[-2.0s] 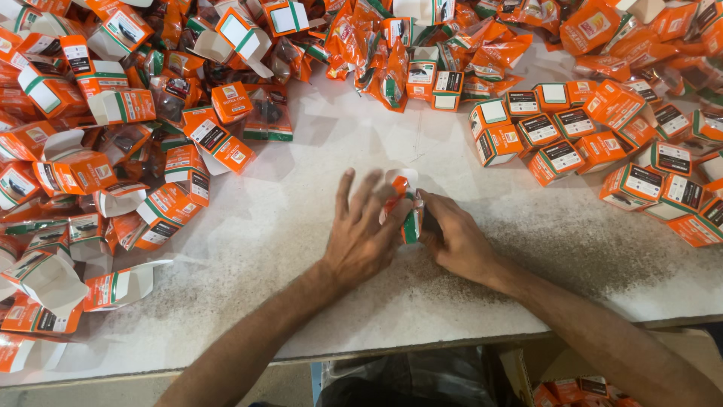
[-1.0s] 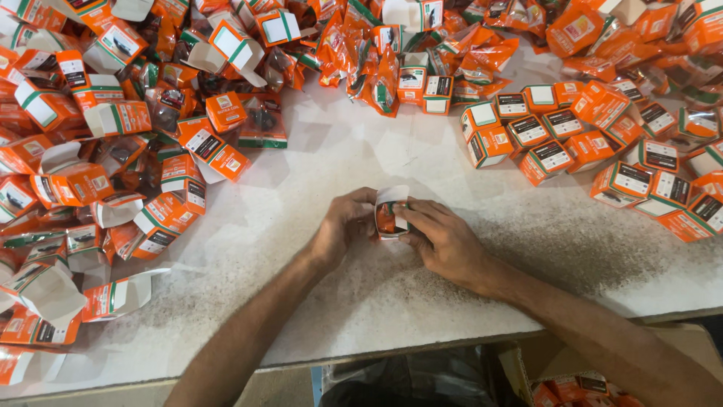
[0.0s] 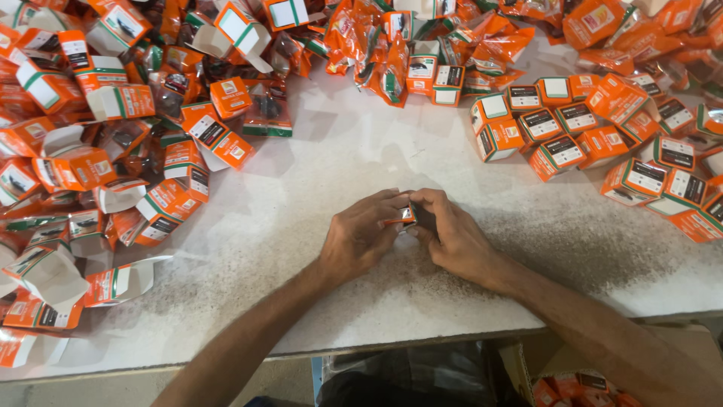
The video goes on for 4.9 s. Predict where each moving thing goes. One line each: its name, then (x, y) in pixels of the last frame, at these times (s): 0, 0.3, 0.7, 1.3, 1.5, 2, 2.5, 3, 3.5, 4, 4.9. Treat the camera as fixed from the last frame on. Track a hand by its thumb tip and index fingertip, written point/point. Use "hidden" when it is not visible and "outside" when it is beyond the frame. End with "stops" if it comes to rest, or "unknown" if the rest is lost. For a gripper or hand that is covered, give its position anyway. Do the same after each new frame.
small orange carton: (403, 215) (409, 214) (504, 110) (542, 43) stops
small orange carton: (229, 97) (229, 97) (229, 97) (416, 191) (413, 197) (425, 213) (409, 205) (403, 203) (409, 204) (410, 211) (570, 89)
small orange carton: hidden hidden hidden hidden (272, 48) (336, 106) stops
orange plastic packet: (267, 111) (267, 111) (267, 111) (271, 108) (273, 107) (411, 216) (407, 202) (402, 198) (409, 201) hidden hidden
left hand: (395, 227)/(400, 212) (388, 240)/(407, 217) (240, 179)/(265, 137) (311, 106)/(275, 78) (293, 111)/(270, 80) (398, 229)/(412, 208) (399, 203)/(399, 180) (400, 200)/(404, 188) (397, 192)/(396, 196) (402, 226)/(410, 200) (351, 119)/(348, 100)
right hand: (414, 231)/(417, 196) (410, 232)/(407, 189) (450, 165)/(481, 120) (409, 217)/(420, 173) (407, 218)/(414, 179) (417, 229)/(412, 197) (407, 234)/(408, 196) (406, 230)/(408, 187) (411, 228)/(415, 206) (412, 229)/(430, 201) (454, 163)/(498, 115)

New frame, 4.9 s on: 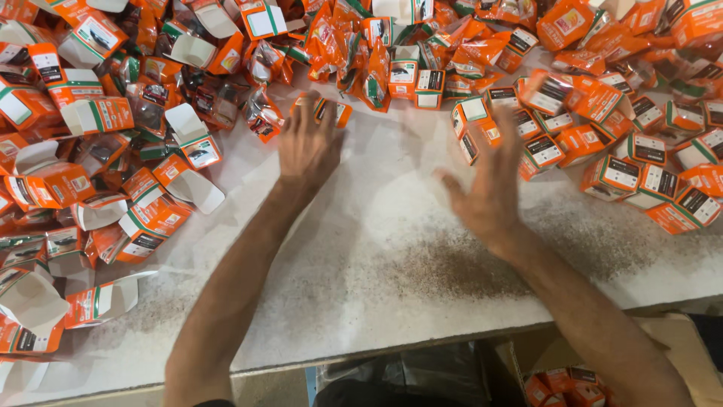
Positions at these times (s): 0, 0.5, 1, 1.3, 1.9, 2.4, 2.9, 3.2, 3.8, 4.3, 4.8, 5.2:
small orange carton: (546, 92) (541, 59) stops
small orange carton: (321, 112) (399, 191) (404, 207) (406, 212) (390, 204) (387, 207) (392, 214) (393, 209) (409, 183) (575, 43) stops
small orange carton: (198, 145) (198, 145) (198, 145) (198, 145) (198, 145) (198, 145) (198, 145) (198, 145) (198, 145) (405, 187) (394, 193) (390, 205)
orange plastic packet: (264, 118) (263, 113) (386, 201) (394, 207) (391, 206) (388, 203) hidden hidden hidden hidden hidden hidden
orange plastic packet: hidden hidden hidden hidden (222, 105) (222, 105) (222, 105) (222, 105) (222, 105) (222, 105) (239, 108) (362, 208)
left hand: (336, 126)/(331, 107) (288, 122)/(269, 91) (379, 218)/(381, 205) (389, 227)/(396, 198) (388, 206)/(362, 169) (384, 206)/(379, 206) (383, 198)/(394, 181) (388, 223)/(393, 203) (361, 212)/(364, 187) (389, 223)/(399, 194) (259, 117)/(242, 95) (368, 216)/(362, 205)
right hand: (438, 166)/(478, 118) (400, 214)/(409, 167) (398, 226)/(404, 185) (399, 231)/(397, 187) (392, 228)/(402, 185) (398, 228)/(394, 198) (400, 229)/(403, 204) (403, 228)/(413, 200) (415, 196)/(423, 153) (394, 218)/(406, 161) (392, 219)/(397, 178) (394, 231)/(393, 199)

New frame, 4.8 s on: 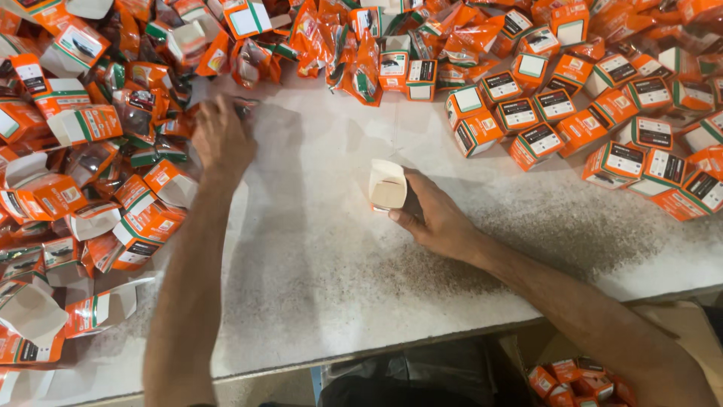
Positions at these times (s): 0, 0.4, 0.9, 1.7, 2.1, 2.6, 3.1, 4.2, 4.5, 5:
small orange carton: (389, 190) (385, 202) (383, 196) (376, 199) (380, 202) (388, 201) (383, 198) (542, 64) (657, 54) (657, 54)
small orange carton: (171, 183) (171, 183) (171, 183) (171, 183) (171, 183) (171, 183) (171, 183) (187, 185) (413, 157) (390, 179)
orange plastic packet: (229, 109) (353, 208) (384, 199) (373, 199) hidden hidden hidden hidden hidden hidden
orange plastic packet: (363, 74) (363, 74) (363, 74) (363, 74) (363, 74) (363, 74) (363, 74) (363, 74) (363, 74) (338, 137)
left hand: (252, 116)/(233, 95) (363, 214)/(355, 204) (386, 209)/(382, 195) (371, 205)/(376, 195) (377, 196)/(381, 183) (381, 211)/(382, 201) (375, 229)/(385, 203) (219, 175)/(215, 158) (394, 141)/(393, 144) (344, 155)/(345, 134)
right hand: (390, 215)/(392, 173) (392, 227)/(390, 195) (391, 228)/(389, 188) (389, 229)/(380, 182) (388, 225)/(392, 199) (392, 225)/(393, 182) (386, 230)/(390, 175) (408, 163)/(447, 94) (398, 187)/(420, 150) (389, 210)/(396, 170)

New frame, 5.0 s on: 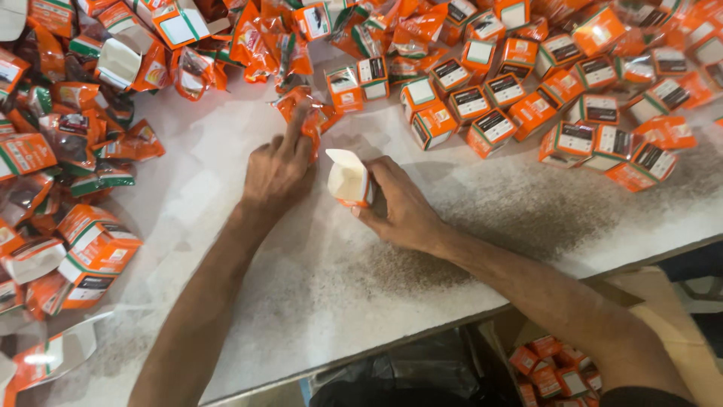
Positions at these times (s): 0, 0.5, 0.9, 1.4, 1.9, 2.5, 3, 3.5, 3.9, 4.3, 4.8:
small orange carton: (351, 181) (351, 203) (340, 210) (334, 206) (333, 209) (340, 209) (335, 211) (435, 106) (431, 115) stops
small orange carton: hidden hidden hidden hidden hidden hidden hidden hidden hidden outside (369, 146)
orange plastic packet: (296, 141) (300, 211) (338, 211) (337, 201) (336, 203) hidden hidden hidden hidden hidden hidden
orange plastic packet: (310, 114) (305, 120) (305, 120) (305, 120) (305, 120) (305, 120) (305, 120) (305, 120) (305, 120) (305, 120) (306, 141)
orange plastic packet: hidden hidden hidden hidden hidden hidden hidden hidden (291, 98) (217, 144) (217, 144)
left hand: (307, 158)/(305, 138) (308, 223)/(303, 205) (340, 232)/(341, 204) (337, 192)/(335, 184) (331, 194)/(331, 193) (341, 224)/(339, 203) (329, 236)/(340, 215) (300, 73)/(251, 37) (300, 90)/(286, 68) (352, 27)/outside (358, 173)/(391, 158)
right hand: (357, 210)/(360, 169) (354, 227)/(354, 196) (347, 235)/(347, 196) (346, 227)/(360, 178) (352, 228)/(344, 200) (350, 227)/(362, 194) (347, 222)/(340, 181) (412, 141)/(415, 90) (372, 184)/(374, 138) (361, 211)/(356, 162) (359, 188)/(381, 118)

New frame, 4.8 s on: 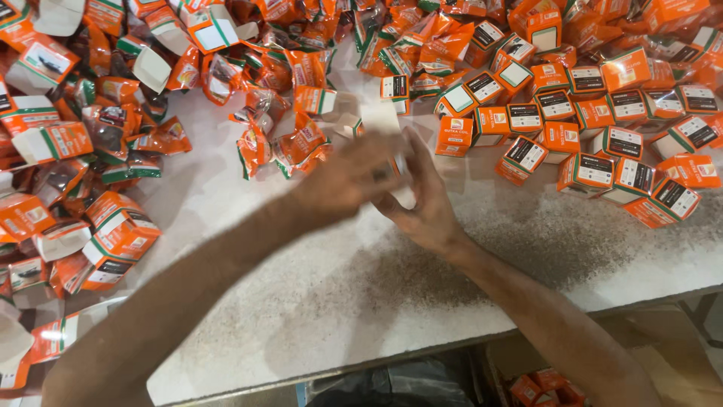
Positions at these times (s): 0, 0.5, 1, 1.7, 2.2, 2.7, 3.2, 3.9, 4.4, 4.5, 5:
small orange carton: (390, 158) (358, 201) (355, 219) (341, 218) (342, 222) (338, 224) (345, 226) (467, 59) stops
small orange carton: (354, 128) (354, 128) (354, 128) (354, 128) (354, 128) (354, 128) (354, 128) (364, 146) (360, 210) (366, 214) (353, 212)
orange plastic packet: (331, 148) (329, 165) (360, 220) (354, 209) hidden hidden hidden hidden hidden hidden hidden
orange plastic packet: (300, 145) (300, 145) (300, 145) (300, 145) (300, 145) (300, 145) (300, 145) (311, 139) (317, 224) (337, 245) (352, 205)
left hand: (377, 184)/(412, 172) (325, 176)/(337, 154) (357, 233)/(355, 203) (358, 199)/(356, 198) (356, 198)/(353, 199) (357, 227)/(353, 214) (351, 250)/(366, 217) (310, 165)/(311, 130) (344, 236)/(316, 206) (358, 241)/(337, 217) (353, 219)/(355, 199)
right hand: (377, 199)/(405, 132) (373, 222)/(383, 177) (375, 235)/(369, 190) (370, 232)/(366, 194) (370, 233)/(364, 213) (376, 237)/(369, 191) (372, 237)/(361, 184) (381, 161)/(389, 130) (362, 233)/(379, 185) (367, 227)/(380, 189) (363, 239)/(373, 195)

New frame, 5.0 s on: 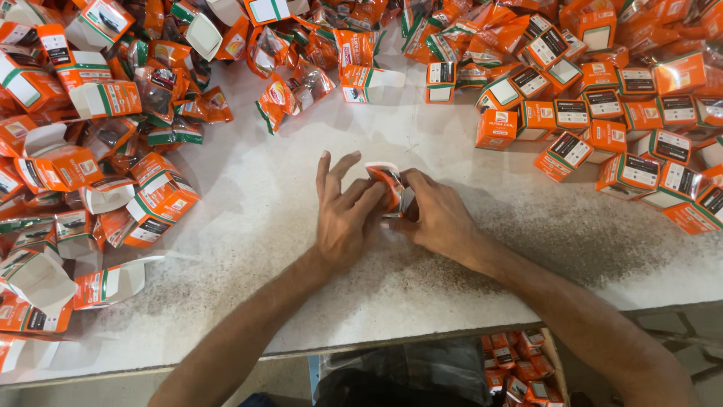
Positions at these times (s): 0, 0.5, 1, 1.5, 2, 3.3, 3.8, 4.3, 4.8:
small orange carton: (392, 193) (387, 194) (391, 195) (397, 203) (398, 203) (555, 81) stops
small orange carton: (363, 85) (363, 85) (363, 85) (363, 85) (363, 85) (363, 85) (323, 212) (338, 180) (318, 184)
orange plastic packet: (277, 103) (277, 103) (277, 103) (277, 103) (277, 103) (287, 101) (283, 138) (368, 222) (285, 186)
left hand: (382, 205)/(387, 184) (387, 189)/(385, 182) (375, 178)/(380, 187) (388, 213)/(401, 186) (386, 223)/(388, 211) (283, 126)/(282, 79) (290, 140)/(277, 132) (357, 220)/(344, 234) (292, 195)/(272, 191)
right hand: (387, 226)/(401, 183) (391, 227)/(409, 174) (394, 225)/(397, 198) (398, 224)/(413, 196) (394, 222)/(412, 188) (385, 206)/(408, 138) (329, 239)/(318, 193) (381, 224)/(376, 197) (301, 213)/(319, 165)

